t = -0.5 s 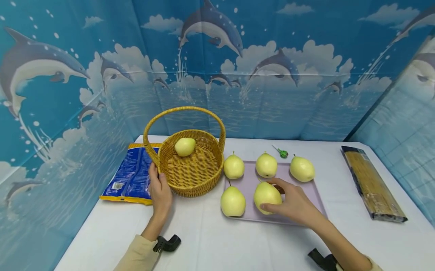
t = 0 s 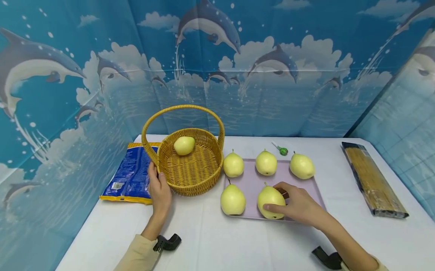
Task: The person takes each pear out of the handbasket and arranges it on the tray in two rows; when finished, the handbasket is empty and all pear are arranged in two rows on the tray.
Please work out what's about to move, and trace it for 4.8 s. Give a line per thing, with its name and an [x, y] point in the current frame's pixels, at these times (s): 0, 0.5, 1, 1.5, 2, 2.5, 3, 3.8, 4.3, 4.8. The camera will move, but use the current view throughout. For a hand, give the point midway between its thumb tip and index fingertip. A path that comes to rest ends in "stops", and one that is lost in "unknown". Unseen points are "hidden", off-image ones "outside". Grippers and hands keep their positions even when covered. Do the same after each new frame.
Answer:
yellow-green pear: [184, 145] [184, 145] [184, 145] [184, 145] [184, 145] [184, 145] [184, 145] [183, 145] [173, 156] [172, 160]
right hand: [274, 199] [279, 200] [277, 192] [278, 182] [262, 173] [215, 158] [194, 139] [192, 137] [180, 148] [179, 157]

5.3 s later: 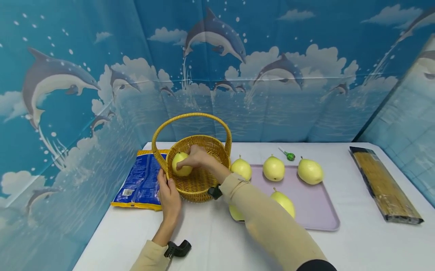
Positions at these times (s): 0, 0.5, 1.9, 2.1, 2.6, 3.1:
yellow-green pear: [182, 164] [191, 161] [278, 181] [296, 189] [318, 207] [320, 211]
right hand: [188, 166] [198, 159] [286, 174] [305, 182] [322, 200] [324, 204]

